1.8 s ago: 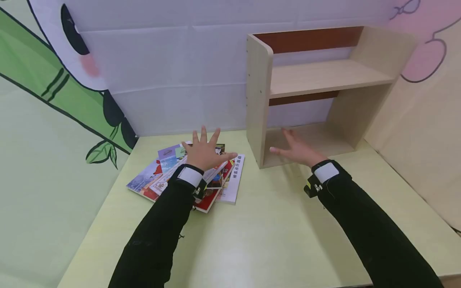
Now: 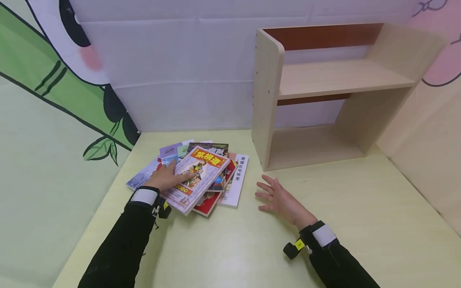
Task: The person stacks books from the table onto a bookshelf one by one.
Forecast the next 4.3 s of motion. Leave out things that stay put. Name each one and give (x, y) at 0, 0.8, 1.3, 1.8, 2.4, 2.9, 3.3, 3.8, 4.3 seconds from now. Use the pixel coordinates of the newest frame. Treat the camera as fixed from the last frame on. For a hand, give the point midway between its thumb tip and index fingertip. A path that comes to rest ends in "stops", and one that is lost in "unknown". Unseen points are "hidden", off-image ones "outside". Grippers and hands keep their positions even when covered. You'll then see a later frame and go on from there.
lavender book with red and yellow title: (196, 178) (203, 186) (240, 186) (255, 185) (272, 219) (266, 185) (283, 164) (338, 125) (336, 95)
left hand: (177, 167) (182, 185) (219, 186) (227, 179) (243, 199) (229, 170) (245, 161) (292, 117) (290, 88)
right hand: (259, 177) (252, 185) (251, 180) (258, 187) (268, 210) (305, 171) (318, 161) (369, 122) (363, 87)

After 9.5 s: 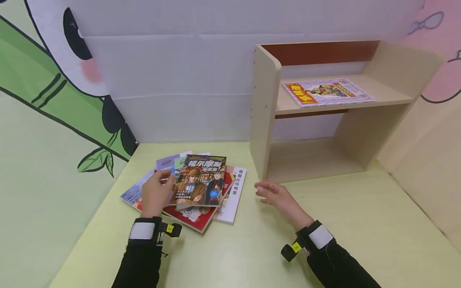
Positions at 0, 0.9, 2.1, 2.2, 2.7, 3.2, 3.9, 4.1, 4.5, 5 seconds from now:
dark Sherlock Holmes book: (200, 180) (203, 180) (195, 183) (197, 181) (251, 195) (263, 199) (278, 225) (276, 227) (269, 201) (297, 203)
left hand: (167, 173) (185, 170) (176, 173) (181, 174) (230, 185) (230, 183) (251, 203) (246, 201) (235, 188) (263, 197)
right hand: (250, 187) (252, 194) (254, 200) (253, 201) (256, 195) (267, 198) (279, 218) (285, 208) (291, 196) (317, 200)

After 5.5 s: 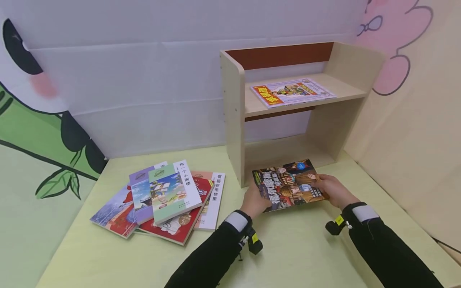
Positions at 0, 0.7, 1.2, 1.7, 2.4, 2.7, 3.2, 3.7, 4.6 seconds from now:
dark Sherlock Holmes book: (287, 185) (285, 176) (285, 175) (284, 175) (279, 164) (279, 162) stops
left hand: (255, 188) (254, 178) (263, 188) (258, 190) (252, 178) (254, 176) (255, 176) (255, 176) (261, 181)
right hand: (304, 179) (298, 170) (301, 171) (300, 181) (294, 172) (295, 169) (296, 168) (297, 169) (288, 161)

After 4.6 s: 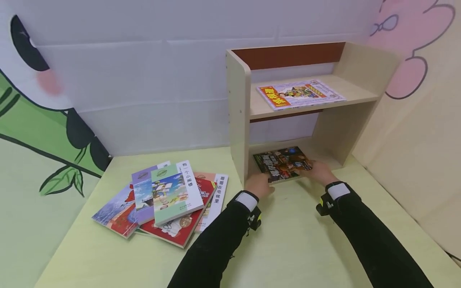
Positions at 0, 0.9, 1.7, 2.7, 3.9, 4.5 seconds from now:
green and white picture-cover book: (176, 191) (176, 191) (177, 190) (205, 200) (226, 193) (246, 197)
left hand: (265, 184) (156, 193) (145, 189) (151, 189) (182, 190) (205, 193)
right hand: (294, 165) (220, 193) (187, 183) (211, 188) unknown

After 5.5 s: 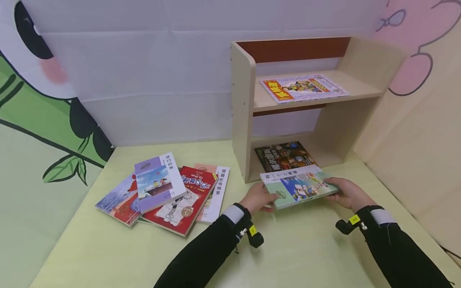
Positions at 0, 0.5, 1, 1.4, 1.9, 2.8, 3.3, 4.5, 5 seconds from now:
green and white picture-cover book: (298, 186) (295, 164) (291, 157) (290, 156) (290, 157) (288, 156) stops
left hand: (271, 191) (267, 166) (268, 159) (267, 160) (267, 169) (267, 172) (266, 173) (132, 184) (120, 171)
right hand: (315, 179) (316, 163) (310, 158) (311, 159) (318, 159) (311, 159) (311, 160) (302, 175) (290, 182)

